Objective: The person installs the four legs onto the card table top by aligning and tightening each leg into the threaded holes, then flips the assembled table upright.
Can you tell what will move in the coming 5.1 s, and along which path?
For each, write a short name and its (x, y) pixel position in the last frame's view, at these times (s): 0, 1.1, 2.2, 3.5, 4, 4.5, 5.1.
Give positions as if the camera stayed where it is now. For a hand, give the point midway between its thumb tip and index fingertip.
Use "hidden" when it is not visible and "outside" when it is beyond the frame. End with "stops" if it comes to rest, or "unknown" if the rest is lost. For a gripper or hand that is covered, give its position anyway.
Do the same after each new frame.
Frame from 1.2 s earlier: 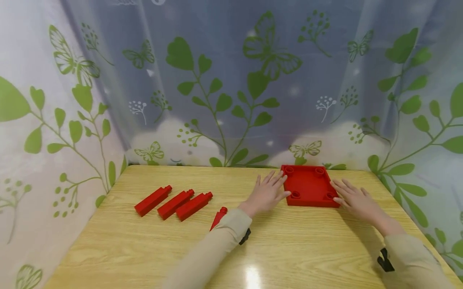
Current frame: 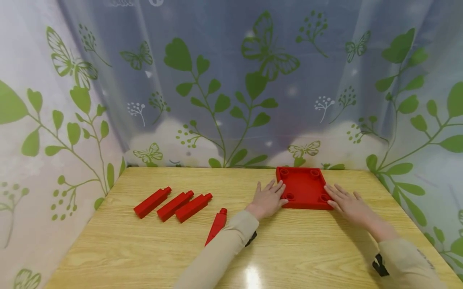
red square table top: (303, 188) (281, 192) (266, 202) (262, 221) stops
left hand: (284, 191) (260, 196) unknown
right hand: (320, 192) (298, 197) (285, 208) (284, 227) (283, 222) stops

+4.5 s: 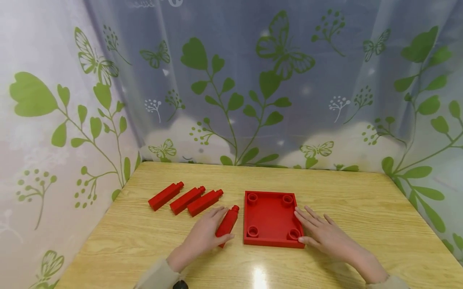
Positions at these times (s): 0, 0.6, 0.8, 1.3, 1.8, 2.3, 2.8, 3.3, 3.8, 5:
red table leg: (227, 225) (227, 223) (226, 222) (224, 208) (231, 197) (261, 178) (287, 171) (292, 180) (292, 185) (294, 184)
left hand: (231, 217) (225, 224) (222, 221) (223, 202) (233, 186) (257, 171) (284, 163) (292, 171) (293, 176) (292, 175)

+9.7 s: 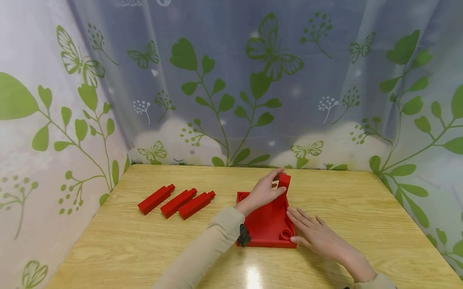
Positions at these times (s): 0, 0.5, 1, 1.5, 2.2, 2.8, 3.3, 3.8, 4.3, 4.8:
left hand: (283, 176) (286, 176) (285, 177) (284, 179) (285, 179) (284, 179) (273, 183) (242, 183) (213, 190) (198, 199)

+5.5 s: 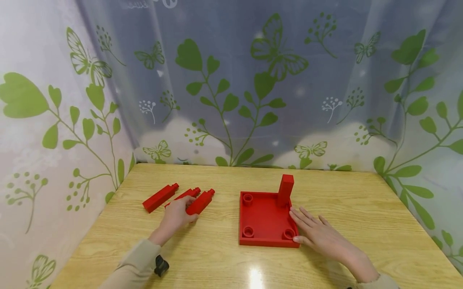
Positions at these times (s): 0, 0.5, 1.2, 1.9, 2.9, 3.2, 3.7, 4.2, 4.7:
red table leg: (200, 203) (202, 187) (217, 179) (249, 181) (249, 183) stops
left hand: (198, 204) (201, 186) (220, 170) (250, 170) (252, 173) (254, 173) (255, 172) (254, 173) (251, 174)

